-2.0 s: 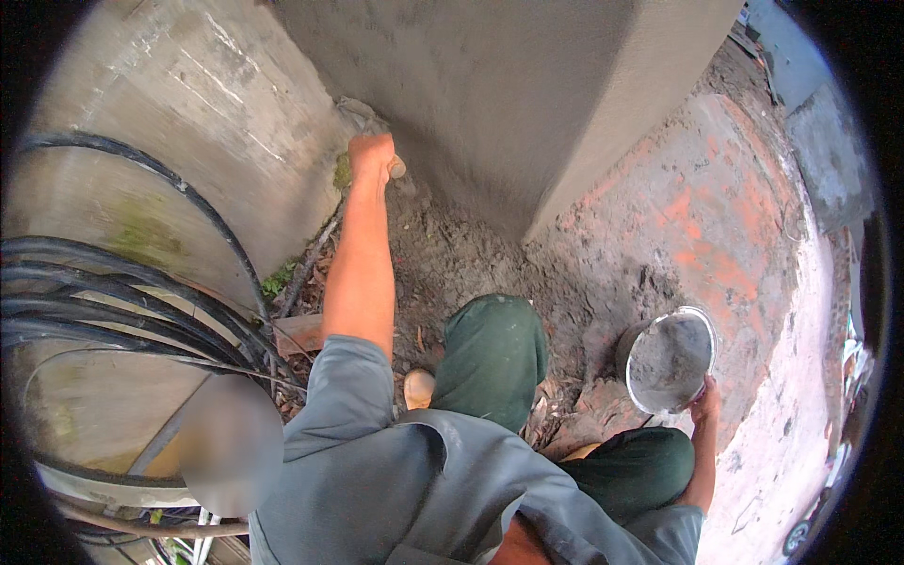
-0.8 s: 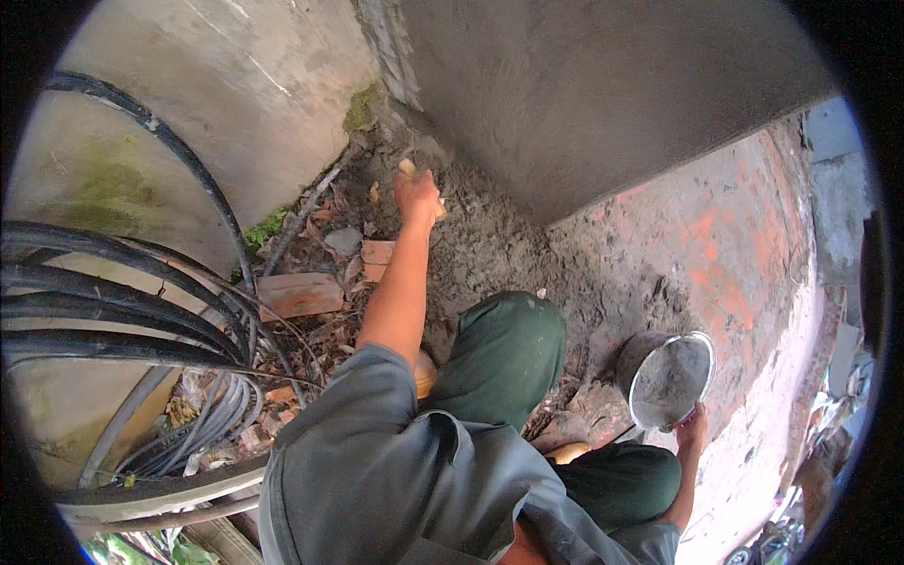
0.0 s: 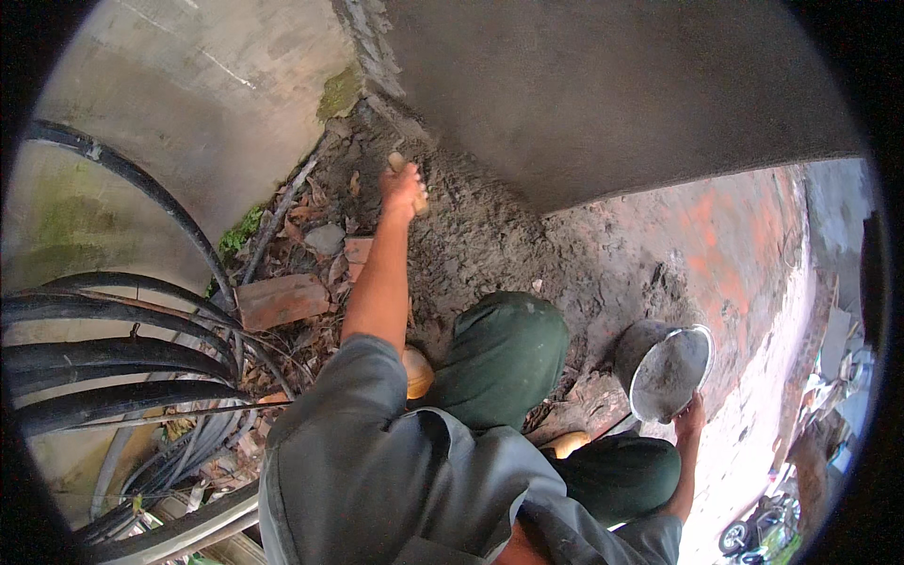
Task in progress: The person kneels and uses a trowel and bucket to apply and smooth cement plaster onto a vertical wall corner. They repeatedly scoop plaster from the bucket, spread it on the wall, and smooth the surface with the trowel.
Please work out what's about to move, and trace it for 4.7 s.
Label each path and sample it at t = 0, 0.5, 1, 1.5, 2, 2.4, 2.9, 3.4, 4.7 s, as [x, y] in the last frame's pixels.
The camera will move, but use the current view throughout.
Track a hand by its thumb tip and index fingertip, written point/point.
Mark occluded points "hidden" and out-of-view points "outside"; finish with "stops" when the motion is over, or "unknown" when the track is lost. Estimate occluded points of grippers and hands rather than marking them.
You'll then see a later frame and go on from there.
trowel with wooden handle: [394, 147] [436, 135] [493, 102] [646, 352] [612, 338] [629, 369] [675, 357] [487, 252] [418, 104]
gray cement bucket: [665, 373] [662, 370] [651, 363] [666, 349] [663, 346] [663, 337] [667, 341] [670, 347] [672, 348]
left hand: [419, 166]/[416, 171] [471, 155]/[463, 160] [539, 133]/[530, 114] [615, 349]/[611, 331] [594, 351]/[584, 334] [611, 376]/[593, 371] [641, 378]/[624, 372] [479, 311]/[468, 312] [455, 133]/[439, 131]
right hand: [697, 390]/[691, 385] [694, 389]/[686, 385] [672, 388]/[675, 379] [704, 355]/[707, 348] [702, 330]/[702, 317] [714, 337]/[710, 326] [717, 365]/[706, 352] [715, 376]/[707, 365] [715, 377]/[706, 366]

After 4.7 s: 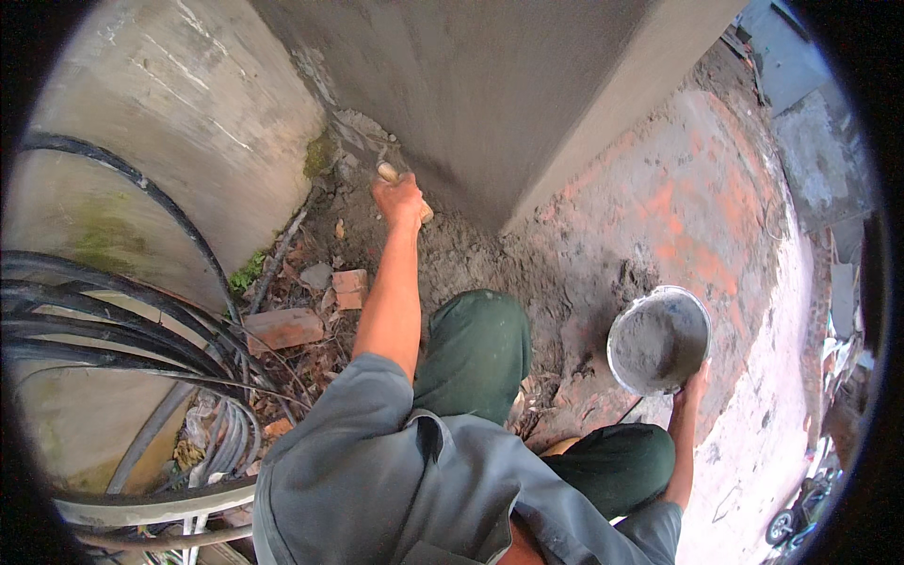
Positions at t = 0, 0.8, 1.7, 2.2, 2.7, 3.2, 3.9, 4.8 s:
trowel with wooden handle: [379, 155] [356, 80] [396, 101] [363, 60] [323, 45] outside [317, 112] [609, 345]
gray cement bucket: [658, 340] [657, 338] [655, 336] [655, 337] [651, 334] [652, 337] [654, 341] [634, 332]
left hand: [410, 174]/[398, 175] [400, 107]/[390, 110] [446, 132]/[425, 130] [412, 98]/[402, 95] [347, 51]/[339, 56] outside [337, 139]/[314, 134] [565, 345]/[562, 324]
right hand: [708, 358]/[698, 350] [706, 356]/[698, 346] [706, 356]/[699, 345] [704, 355]/[697, 344] [703, 353]/[696, 341] [703, 356]/[695, 346] [706, 358]/[696, 348] [686, 331]/[684, 323]

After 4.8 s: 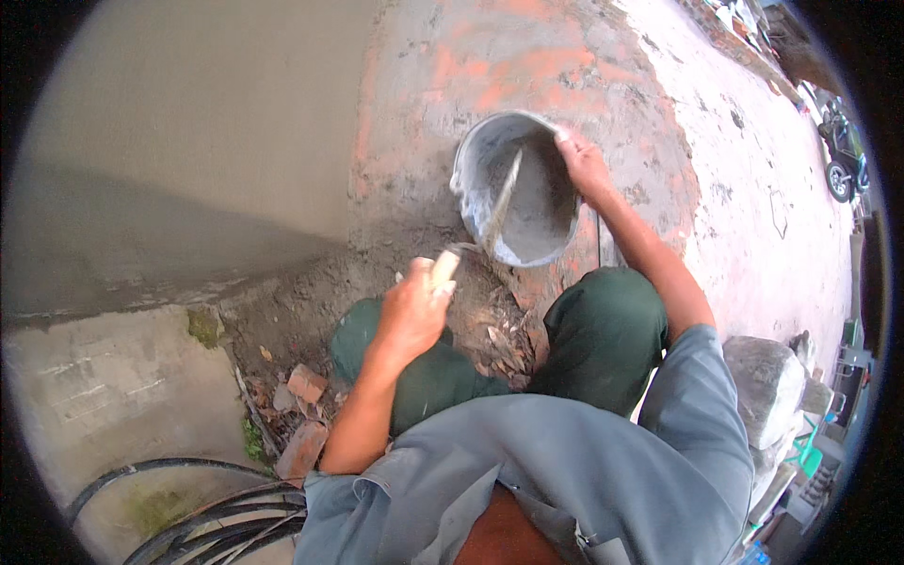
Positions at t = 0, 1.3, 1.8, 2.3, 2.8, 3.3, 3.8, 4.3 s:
trowel with wooden handle: [480, 237] [472, 205] [264, 342] [176, 328] [113, 307] [48, 329] [142, 317] [261, 322]
gray cement bucket: [517, 188] [548, 171] [555, 167] [554, 166] [550, 166] [550, 166] [564, 168] [578, 166]
left hand: [439, 281]/[421, 267] [441, 267]/[452, 267] [291, 384]/[305, 374] [198, 331]/[204, 328] [119, 295]/[122, 294] [72, 315]/[76, 324] [167, 307]/[155, 324] [275, 321]/[284, 323]
right hand: [558, 137]/[554, 132] [604, 133]/[584, 136] [614, 136]/[595, 139] [613, 134]/[594, 139] [610, 133]/[591, 137] [612, 133]/[593, 137] [621, 134]/[602, 139] [627, 135]/[615, 142]

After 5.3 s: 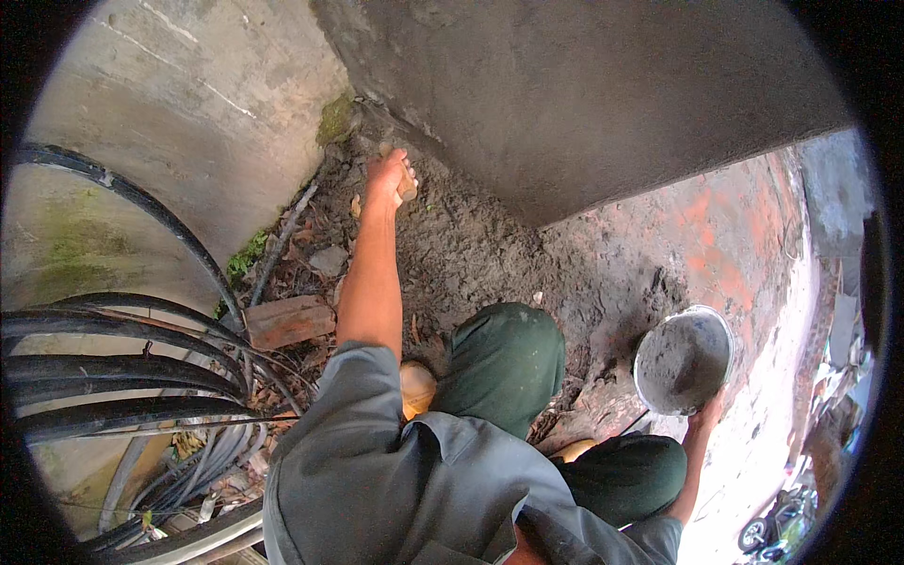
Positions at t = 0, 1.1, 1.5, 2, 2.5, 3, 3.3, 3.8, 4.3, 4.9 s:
trowel with wooden handle: [386, 144] [393, 188] [435, 200] [371, 131] [374, 87] [374, 67] [379, 87] [451, 195] [446, 178] [463, 101]
left hand: [405, 148]/[402, 153] [391, 222]/[382, 219] [446, 231]/[442, 236] [391, 151]/[391, 154] [397, 95]/[389, 99] [411, 82]/[406, 92] [406, 131]/[400, 134] [473, 215]/[468, 220] [473, 195]/[470, 205] [505, 137]/[490, 136]

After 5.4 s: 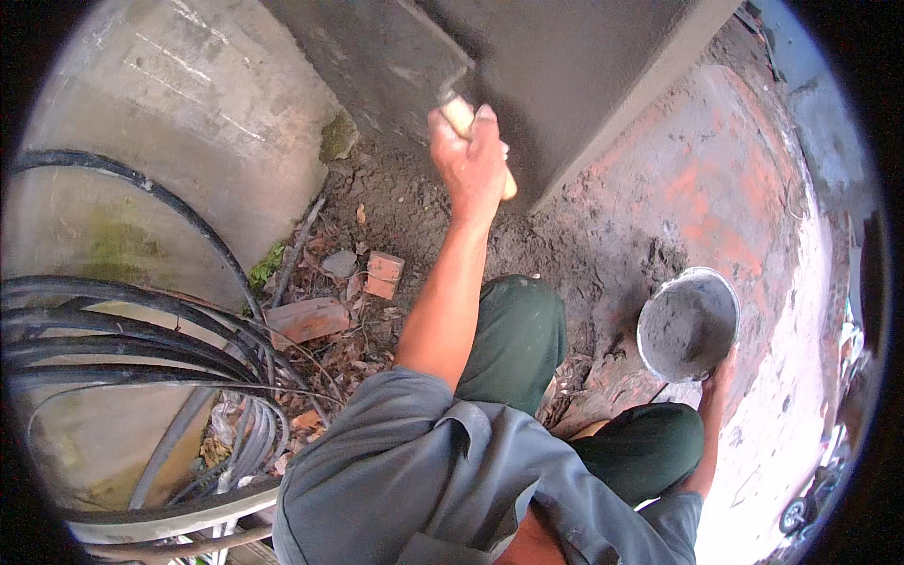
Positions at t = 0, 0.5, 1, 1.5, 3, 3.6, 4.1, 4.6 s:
trowel with wooden handle: [446, 85] [449, 208] [465, 193] [477, 156] [470, 97] [456, 30] outside outside
left hand: [479, 120]/[466, 119] [469, 214]/[466, 226] [488, 198]/[485, 208] [511, 175]/[504, 180] [515, 123]/[501, 124] [489, 78]/[471, 75] [480, 8]/[459, 7] [422, 2]/[391, 11]

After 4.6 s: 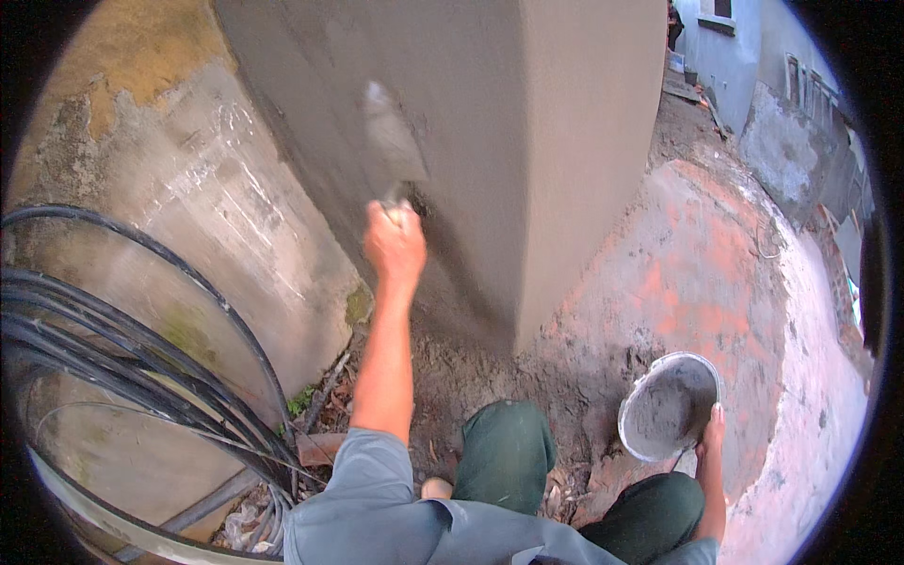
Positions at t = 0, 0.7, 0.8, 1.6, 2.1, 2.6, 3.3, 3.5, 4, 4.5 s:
trowel with wooden handle: [395, 172] [593, 345] [635, 374] [664, 410] [671, 412] stops
gray cement bucket: [670, 407] [664, 406] [662, 407] [657, 431] [694, 404] stops
left hand: [406, 209]/[389, 215] [565, 381]/[557, 368] [605, 398]/[597, 380] [650, 406]/[643, 400] [730, 404]/[728, 395] [362, 470]/[344, 487] [590, 447]/[577, 467] [612, 405]/[601, 427] [746, 286]/[742, 296] [816, 275]/[804, 270]
right hand: [716, 407]/[713, 400] [712, 411]/[707, 406] [710, 410]/[705, 404] [712, 433]/[711, 434] [716, 403]/[684, 391] unknown

